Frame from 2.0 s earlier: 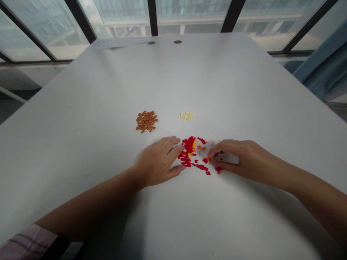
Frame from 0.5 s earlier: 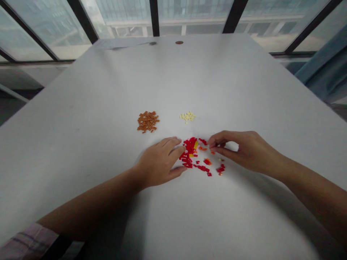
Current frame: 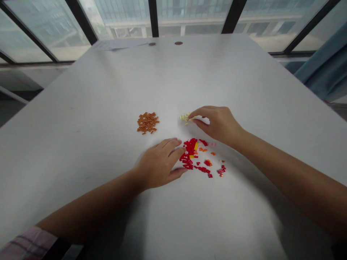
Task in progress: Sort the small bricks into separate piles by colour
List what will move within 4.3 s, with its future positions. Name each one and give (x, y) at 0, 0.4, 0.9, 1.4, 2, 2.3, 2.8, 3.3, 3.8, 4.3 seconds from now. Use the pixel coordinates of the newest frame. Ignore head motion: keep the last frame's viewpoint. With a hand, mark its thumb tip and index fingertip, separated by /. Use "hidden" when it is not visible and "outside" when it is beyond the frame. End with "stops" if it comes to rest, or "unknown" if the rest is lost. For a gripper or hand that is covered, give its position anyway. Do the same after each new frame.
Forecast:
left hand: (187, 169)/(185, 151) (190, 171)/(189, 149) (189, 170)/(190, 150) (187, 170)/(190, 157) (187, 166)/(189, 156) (188, 167)/(186, 159) (187, 166)/(188, 163) stops
right hand: (195, 119)/(188, 120) (215, 160)/(193, 157) (233, 158)/(214, 161) (233, 156)/(217, 159) (220, 157)/(218, 159) (237, 160)/(227, 161) (236, 169)/(227, 170) (225, 175)/(221, 176) (229, 178)/(225, 175) (222, 166)/(215, 166)

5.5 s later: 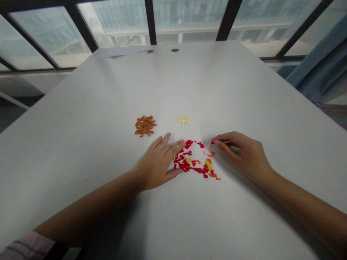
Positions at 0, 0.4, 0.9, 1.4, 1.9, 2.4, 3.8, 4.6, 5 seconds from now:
long red brick: (214, 142) (214, 117) (207, 116) stops
small red brick: hidden hidden hidden hidden hidden (194, 159) (208, 119) stops
left hand: (182, 169)/(185, 146) (183, 169)/(183, 148) (183, 169)/(178, 148) stops
right hand: (216, 142)/(212, 142) (215, 116)/(214, 118) (208, 114)/(206, 117) (201, 139)/(197, 141) (202, 162)/(201, 167) (195, 159)/(192, 163) (211, 118)/(207, 119) (196, 142)/(189, 142) (194, 145)/(188, 147)

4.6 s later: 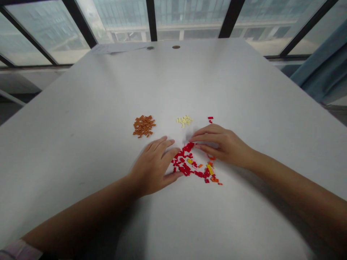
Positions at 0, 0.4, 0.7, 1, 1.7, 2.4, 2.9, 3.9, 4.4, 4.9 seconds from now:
small red brick: hidden (191, 148) (193, 147) (202, 137) (216, 119) (216, 119) (216, 120) hidden hidden hidden
small red brick: hidden hidden hidden hidden hidden (192, 148) (191, 149) (216, 120) stops
right hand: (198, 145)/(191, 144) (196, 148)/(190, 150) (199, 146)/(192, 148) (204, 135)/(200, 135) (220, 118)/(216, 120) (220, 119)/(216, 121) (197, 149)/(189, 150) (218, 121)/(214, 121) (222, 120)/(214, 118) (218, 123)/(212, 120)

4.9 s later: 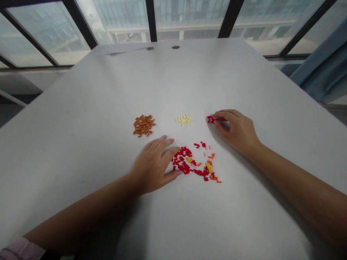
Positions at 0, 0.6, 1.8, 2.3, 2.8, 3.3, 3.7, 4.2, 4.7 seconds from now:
pinch of red bricks: (203, 144) (203, 144) (212, 121) (213, 122) hidden hidden hidden hidden hidden
right hand: (217, 122)/(211, 119) (210, 129)/(207, 126) (217, 123)/(212, 122) (217, 125)/(215, 118) (199, 146)/(193, 146) (201, 146)/(195, 145) (206, 137)/(199, 138) (196, 149)/(188, 152) (192, 165)/(187, 166)

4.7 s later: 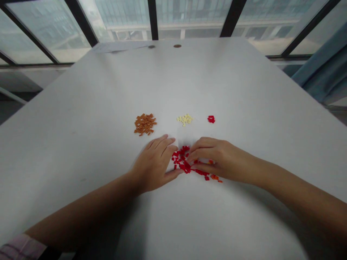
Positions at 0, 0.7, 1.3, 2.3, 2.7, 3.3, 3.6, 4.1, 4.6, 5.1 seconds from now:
pinch of red bricks: (188, 162) (188, 160) (214, 121) (212, 123) (211, 123) (211, 123) (211, 123) hidden hidden hidden
pinch of red bricks: hidden hidden (196, 152) (196, 152) (196, 152) (199, 154) (198, 153) (205, 129) (208, 124) (211, 123)
right hand: (193, 164)/(189, 165) (192, 164)/(189, 164) (216, 119)/(211, 119) (214, 123)/(211, 126) (207, 143)/(202, 144) (203, 154)/(197, 156) (201, 150)/(197, 154) (208, 129)/(206, 130) (209, 125)/(205, 128) (205, 146)/(198, 147)

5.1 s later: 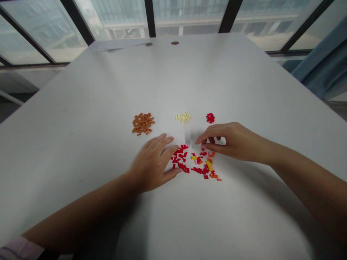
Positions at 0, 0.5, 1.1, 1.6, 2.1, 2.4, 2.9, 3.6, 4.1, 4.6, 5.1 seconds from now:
pinch of red bricks: (200, 160) (199, 162) (198, 162) (197, 160) (198, 159) (197, 156) (212, 123) (214, 121) (212, 122) hidden hidden
pinch of red bricks: hidden hidden hidden hidden hidden hidden (202, 151) (202, 151) (202, 151) (200, 149) (200, 140)
right hand: (204, 144)/(197, 146) (204, 163)/(200, 166) (202, 160)/(200, 162) (201, 160)/(198, 163) (202, 157)/(199, 165) (200, 154)/(196, 161) (216, 123)/(212, 126) (219, 120)/(212, 123) (219, 121)/(213, 122) (203, 147)/(200, 153) (203, 140)/(200, 143)

